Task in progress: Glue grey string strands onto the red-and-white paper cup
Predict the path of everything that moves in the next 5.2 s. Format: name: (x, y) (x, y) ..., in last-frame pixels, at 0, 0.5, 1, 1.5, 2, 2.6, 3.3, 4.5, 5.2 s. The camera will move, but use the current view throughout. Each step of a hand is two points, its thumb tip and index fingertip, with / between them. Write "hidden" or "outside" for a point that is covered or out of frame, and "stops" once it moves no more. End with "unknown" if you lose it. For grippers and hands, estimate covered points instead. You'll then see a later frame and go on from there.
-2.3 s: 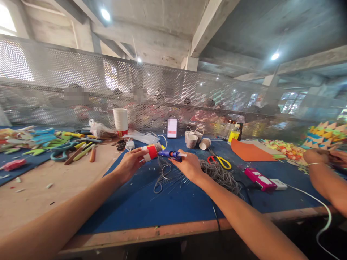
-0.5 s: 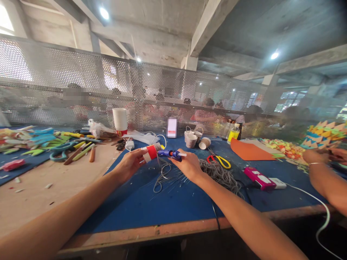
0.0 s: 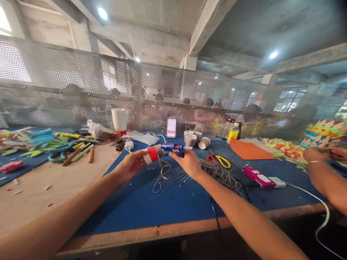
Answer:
red-and-white paper cup: (153, 154) (150, 152) (150, 152) (150, 152) (150, 152) (151, 152) (153, 153) (156, 151) (161, 161)
blue hot glue gun: (175, 149) (173, 151) (172, 153) (172, 154) (172, 154) (172, 154) (183, 144) (180, 152) hidden
left hand: (149, 152)/(150, 149) (146, 150)/(148, 147) (146, 150)/(148, 147) (145, 150)/(147, 147) (145, 150)/(147, 148) (146, 151)/(149, 148) (149, 152)/(149, 150) (154, 153)/(153, 150) (161, 161)/(161, 157)
right hand: (169, 153)/(174, 157) (168, 156)/(173, 155) (168, 157)/(174, 156) (169, 158)/(176, 157) (169, 158)/(176, 157) (169, 158)/(175, 157) (176, 147)/(181, 145) (160, 164)/(160, 163) (168, 152)/(168, 155)

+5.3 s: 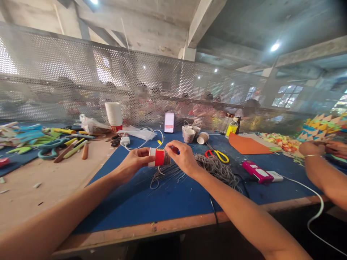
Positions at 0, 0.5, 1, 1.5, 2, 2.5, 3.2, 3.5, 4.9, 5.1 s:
red-and-white paper cup: (159, 157) (160, 159) (160, 160) (160, 161) (160, 163) (160, 163) (160, 164) (160, 164) (156, 155) (155, 153)
left hand: (158, 157)/(159, 153) (160, 160)/(160, 156) (160, 162)/(161, 155) (160, 162)/(161, 156) (160, 163)/(162, 158) (161, 163)/(161, 159) (161, 164)/(161, 160) (160, 163)/(161, 158) (151, 149)/(156, 149) (148, 143)/(155, 147)
right hand: (166, 147)/(165, 151) (166, 149)/(166, 152) (167, 150)/(167, 153) (166, 151)/(167, 155) (166, 152)/(167, 155) (167, 153)/(167, 156) (167, 154)/(168, 157) (167, 152)/(168, 156) (160, 162)/(163, 145) (162, 155)/(165, 145)

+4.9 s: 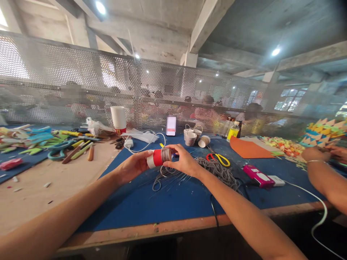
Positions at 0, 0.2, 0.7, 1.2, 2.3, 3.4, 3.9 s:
red-and-white paper cup: (159, 157) (158, 156) (159, 156) (158, 157) (153, 151) stops
blue hot glue gun: (176, 154) (176, 154) (176, 154) (176, 154) (176, 154) (179, 138) (174, 136)
grey string strand: (162, 176) (162, 176) (162, 176) (162, 176) (167, 169) (164, 173) (164, 173)
left hand: (154, 152)/(158, 152) (151, 146)/(157, 150) (152, 150)/(158, 151) (155, 154)/(160, 151) (153, 150)/(153, 150) stops
right hand: (162, 165)/(165, 148) (164, 157)/(167, 148) (165, 156)/(167, 149) (165, 162)/(163, 146) (172, 149)/(171, 155) (177, 142)/(177, 144) (171, 142)/(170, 141)

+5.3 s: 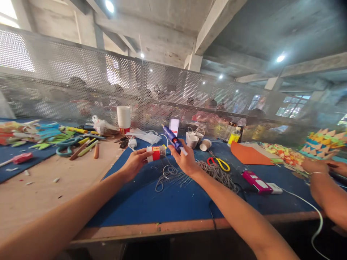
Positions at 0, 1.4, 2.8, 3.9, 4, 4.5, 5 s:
blue hot glue gun: (174, 140) (174, 154) (174, 156) stops
right hand: (170, 146)/(172, 142) (171, 159)/(172, 161) (171, 160)/(175, 160) stops

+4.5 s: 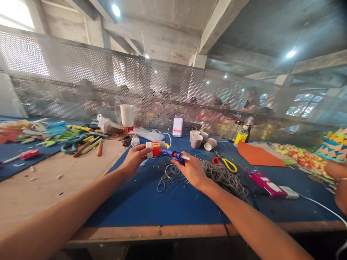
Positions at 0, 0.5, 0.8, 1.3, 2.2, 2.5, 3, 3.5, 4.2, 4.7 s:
red-and-white paper cup: (156, 149) (155, 149) (155, 149) (156, 150) (157, 151) (157, 151) (156, 150) (157, 151) (158, 152) (160, 157)
blue hot glue gun: (176, 155) (175, 156) (175, 156) (176, 155) (178, 153) (181, 150) (182, 150) (182, 152) (180, 153) (178, 154)
left hand: (155, 148)/(156, 146) (155, 147)/(156, 146) (155, 147)/(156, 146) (156, 148)/(157, 147) (159, 150)/(160, 149) (157, 150)/(158, 148) (155, 150)/(155, 147) (157, 151)/(157, 148) (158, 151)/(160, 148) (162, 154)/(164, 152)
right hand: (173, 160)/(178, 160) (173, 161)/(178, 161) (173, 161)/(178, 161) (173, 160)/(179, 161) (175, 157)/(179, 158) (175, 154)/(179, 153) (187, 156)/(187, 149) (186, 157)/(187, 151) (168, 153)/(168, 156) (169, 151)/(169, 153)

